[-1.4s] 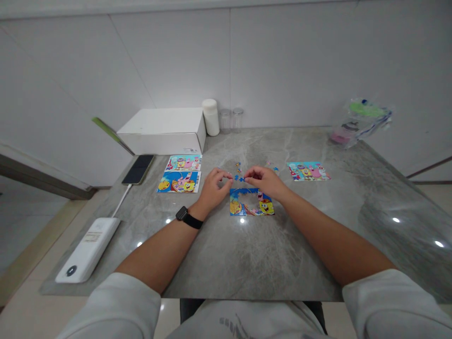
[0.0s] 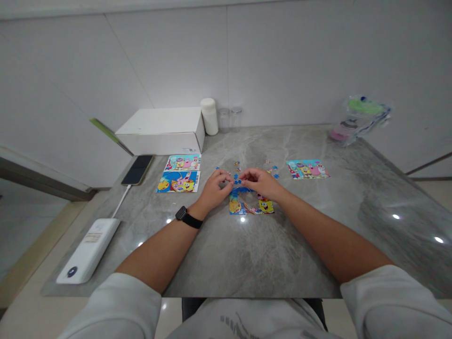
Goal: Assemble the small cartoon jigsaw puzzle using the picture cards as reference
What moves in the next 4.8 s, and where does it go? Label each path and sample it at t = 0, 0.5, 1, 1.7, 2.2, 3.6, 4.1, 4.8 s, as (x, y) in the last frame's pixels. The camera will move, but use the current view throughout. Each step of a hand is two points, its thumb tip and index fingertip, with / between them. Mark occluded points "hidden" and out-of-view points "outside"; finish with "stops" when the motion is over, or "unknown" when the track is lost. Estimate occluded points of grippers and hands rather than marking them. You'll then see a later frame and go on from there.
blue jigsaw piece: (237, 182) (240, 182) (253, 179) stops
left hand: (233, 182)/(233, 184) (232, 183)/(233, 184) (217, 170)/(218, 172) (212, 168)/(213, 169) (213, 168)/(215, 169) (217, 170)/(218, 171) stops
right hand: (239, 184)/(240, 180) (242, 181)/(242, 178) (256, 177)/(255, 176) (286, 150)/(284, 150) (286, 160)/(284, 159) (272, 180)/(271, 178) (270, 176)/(270, 175) (258, 176)/(256, 175)

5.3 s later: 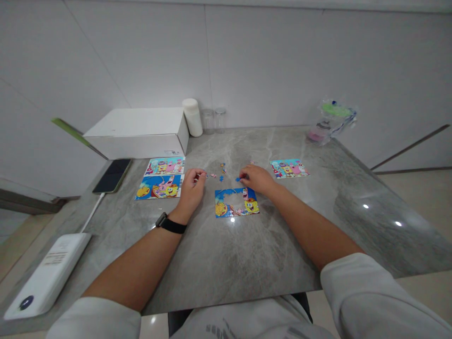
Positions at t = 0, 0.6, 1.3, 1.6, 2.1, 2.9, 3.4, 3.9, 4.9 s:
right hand: (242, 180)/(241, 179) (242, 180)/(241, 179) (242, 178)/(241, 178) (242, 178)/(240, 178) (242, 178)/(239, 175) (240, 175)/(239, 175) (264, 158)/(260, 154) (258, 163)/(254, 160) (257, 173)/(252, 172)

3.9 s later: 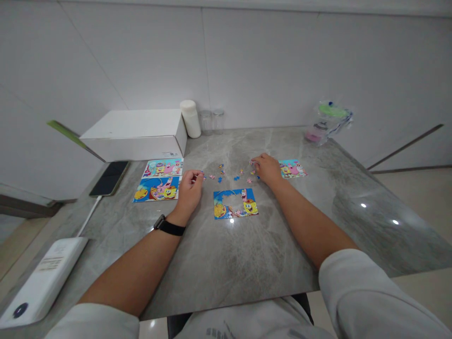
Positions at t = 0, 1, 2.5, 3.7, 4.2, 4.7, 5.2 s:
multicolored jigsaw piece: (252, 172) (252, 172) (228, 189) (242, 202) stops
left hand: (201, 175)/(202, 176) (202, 176)/(204, 176) (226, 196)/(226, 195) (240, 223)/(243, 220) stops
right hand: (256, 164)/(252, 161) (255, 174)/(251, 173) (230, 194)/(228, 189) (243, 205)/(242, 205) (244, 206)/(243, 207) (245, 206)/(242, 206) (253, 196)/(250, 193)

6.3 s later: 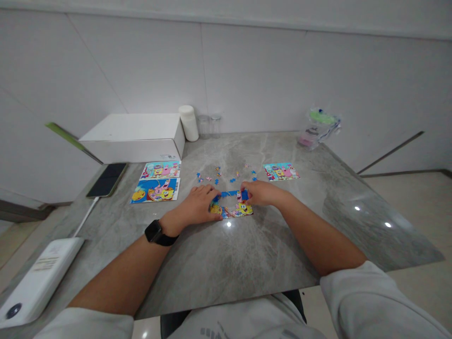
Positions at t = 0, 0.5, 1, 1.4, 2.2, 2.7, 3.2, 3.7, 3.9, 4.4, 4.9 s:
pink and orange jigsaw piece: (237, 173) (237, 173) (237, 173) (237, 173) (237, 173) (237, 173) (243, 179) (234, 198) (233, 198) (235, 197) (230, 201)
left hand: (221, 217)/(221, 197) (218, 196)/(221, 190) (214, 190)/(217, 185) (213, 190)/(217, 186) (213, 189)/(217, 185) (213, 189)/(217, 185) (212, 189)/(216, 184) (227, 209)/(227, 198) (229, 211)/(229, 201) (226, 207)/(226, 203) (227, 207)/(227, 203)
right hand: (245, 205)/(242, 193) (260, 172)/(260, 170) (244, 168)/(241, 166) (253, 163)/(249, 161) (241, 175)/(235, 173) (242, 177)/(238, 175) (243, 181)/(242, 181) (235, 200)/(235, 198) (232, 202)/(234, 200) (237, 197)/(233, 197) (231, 204)/(230, 200)

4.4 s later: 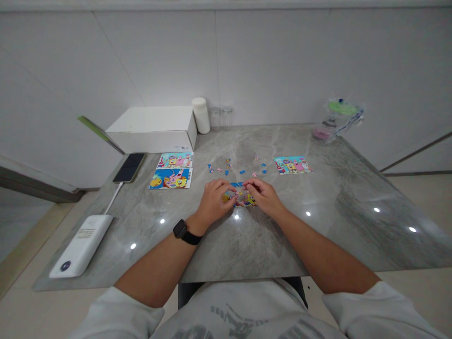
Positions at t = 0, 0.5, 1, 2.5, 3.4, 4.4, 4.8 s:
pink and orange jigsaw piece: (244, 187) (240, 190) (239, 190) (238, 191) (237, 194) (242, 197) (242, 197)
left hand: (236, 196)/(235, 193) (236, 196)/(236, 193) (235, 193)/(235, 191) (234, 193)/(235, 193) (235, 193)/(235, 196) (228, 197)/(230, 193) (226, 195)/(229, 191)
right hand: (246, 187)/(243, 187) (240, 194)/(239, 190) (242, 190)/(242, 188) (241, 193)/(239, 190) (241, 195)/(238, 195) (258, 183)/(254, 181) (269, 181)/(265, 180)

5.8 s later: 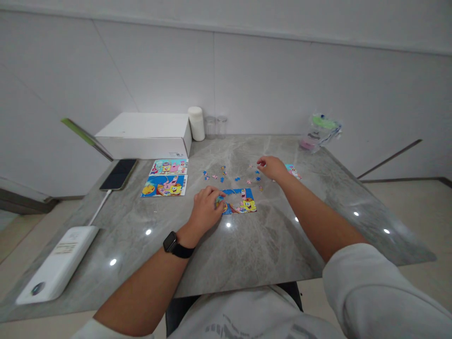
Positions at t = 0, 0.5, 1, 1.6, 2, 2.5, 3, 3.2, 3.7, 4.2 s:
pale pink jigsaw piece: (251, 167) (251, 166) (251, 169) (243, 195) (237, 203) stops
left hand: (222, 202)/(225, 197) (221, 201)/(224, 196) (224, 203)/(226, 198) (234, 213)/(237, 212) (237, 218)/(240, 214) stops
right hand: (259, 167)/(257, 164) (252, 168)/(251, 167) (252, 171)/(252, 169) (243, 195)/(240, 195) (240, 203)/(236, 204) (239, 204)/(234, 206) (239, 203)/(234, 205) (243, 200)/(234, 202) stops

